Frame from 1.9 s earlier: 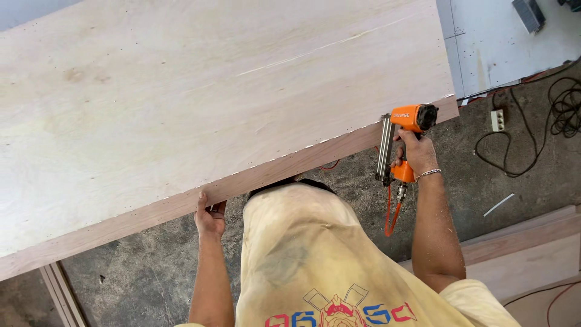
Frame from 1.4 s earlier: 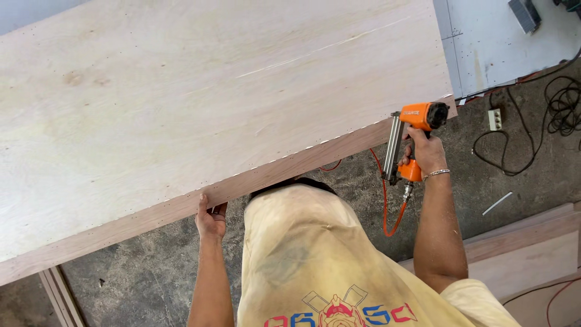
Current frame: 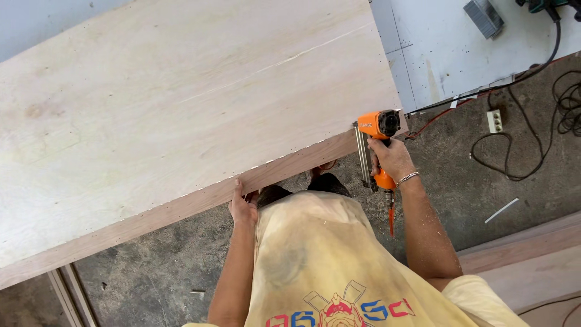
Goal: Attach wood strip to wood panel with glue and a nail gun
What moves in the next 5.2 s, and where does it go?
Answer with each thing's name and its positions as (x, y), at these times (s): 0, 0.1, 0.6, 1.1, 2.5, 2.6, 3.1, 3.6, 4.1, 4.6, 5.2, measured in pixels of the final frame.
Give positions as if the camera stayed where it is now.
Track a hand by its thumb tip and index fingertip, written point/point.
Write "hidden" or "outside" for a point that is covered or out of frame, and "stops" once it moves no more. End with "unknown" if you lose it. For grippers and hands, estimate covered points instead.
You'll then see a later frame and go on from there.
orange pneumatic nail gun: (379, 145) (381, 146) (387, 151) (385, 151) (411, 143) (411, 145) (429, 138) (464, 84) (425, 46) stops
right hand: (367, 142)/(370, 154) (369, 142)/(372, 155) (373, 146)/(378, 161) (372, 147)/(377, 161) (400, 137)/(402, 149) (399, 138)/(400, 149) (423, 129)/(420, 138) (449, 93)/(453, 86) (419, 71)/(417, 57) (401, 131)/(400, 106) (390, 134)/(385, 111)

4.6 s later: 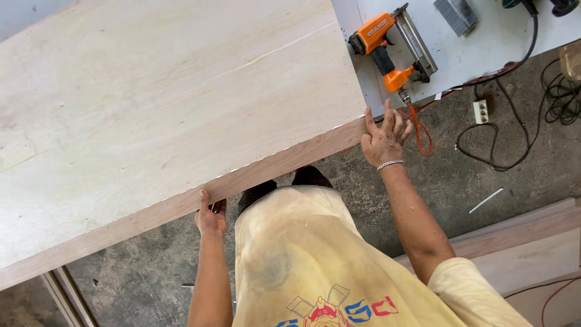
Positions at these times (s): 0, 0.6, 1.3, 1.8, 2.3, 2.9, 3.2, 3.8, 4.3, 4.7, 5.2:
right hand: (368, 136)/(366, 111) (356, 140)/(351, 116) (366, 132)/(361, 109) (349, 141)/(347, 116) (360, 133)/(363, 108) (340, 141)/(339, 117) (315, 151)/(316, 127) (298, 160)/(295, 139) (377, 125)/(381, 104) (294, 162)/(291, 142) (378, 126)/(381, 105)

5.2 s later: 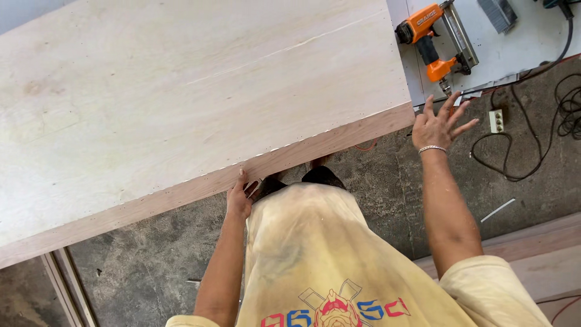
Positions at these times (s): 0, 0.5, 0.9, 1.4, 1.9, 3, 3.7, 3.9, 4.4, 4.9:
left hand: (244, 169)/(244, 175) (245, 170)/(245, 176) (241, 175)/(240, 179) (206, 209)/(202, 213) (193, 217)/(192, 222) (205, 227)/(202, 230) (176, 227)/(180, 230) (188, 227)/(189, 231) (169, 227)/(173, 231) (171, 233)/(174, 236)
right hand: (419, 116)/(423, 96) (370, 130)/(373, 109) (326, 148)/(329, 125) (326, 144)/(325, 131) (287, 156)/(289, 137) (338, 131)/(340, 115) (341, 130)/(349, 110) (298, 149)/(303, 131) (233, 178)/(231, 161) (223, 180)/(227, 162)

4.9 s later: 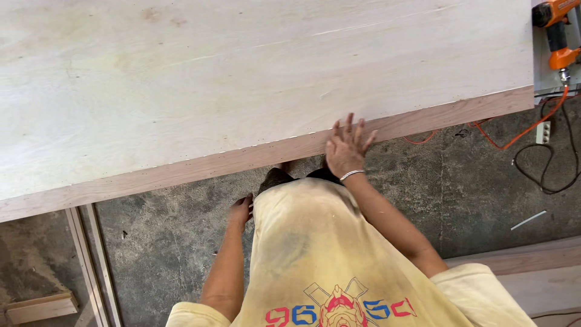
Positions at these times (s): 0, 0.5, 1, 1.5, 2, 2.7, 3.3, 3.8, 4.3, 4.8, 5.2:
left hand: (253, 192)/(249, 198) (216, 194)/(215, 199) (222, 213)/(220, 216) (204, 226)/(205, 230) (127, 220)/(134, 224) (115, 229)/(123, 231) (106, 249)/(115, 250) (76, 243)/(85, 244) (93, 248)/(101, 248) (91, 271)/(100, 271) (43, 257)/(52, 256)
right hand: (330, 141)/(335, 124) (312, 148)/(310, 130) (281, 154)/(287, 135) (255, 164)/(258, 144) (180, 177)/(184, 158) (139, 191)/(143, 175) (115, 191)/(125, 171) (158, 196)/(167, 177) (153, 198)/(162, 180) (84, 227)/(93, 205) (60, 231)/(74, 212)

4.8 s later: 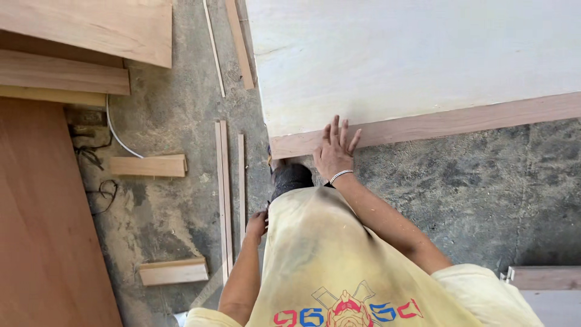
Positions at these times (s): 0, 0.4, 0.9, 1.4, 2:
left hand: (268, 206)/(266, 210) (222, 187)/(223, 189) (203, 175)/(204, 177) (216, 155)/(220, 160) (273, 89)/(272, 89)
right hand: (319, 147)/(329, 126) (292, 150)/(306, 132) (271, 145)/(282, 133) (263, 147)/(282, 131) (304, 164)/(306, 171)

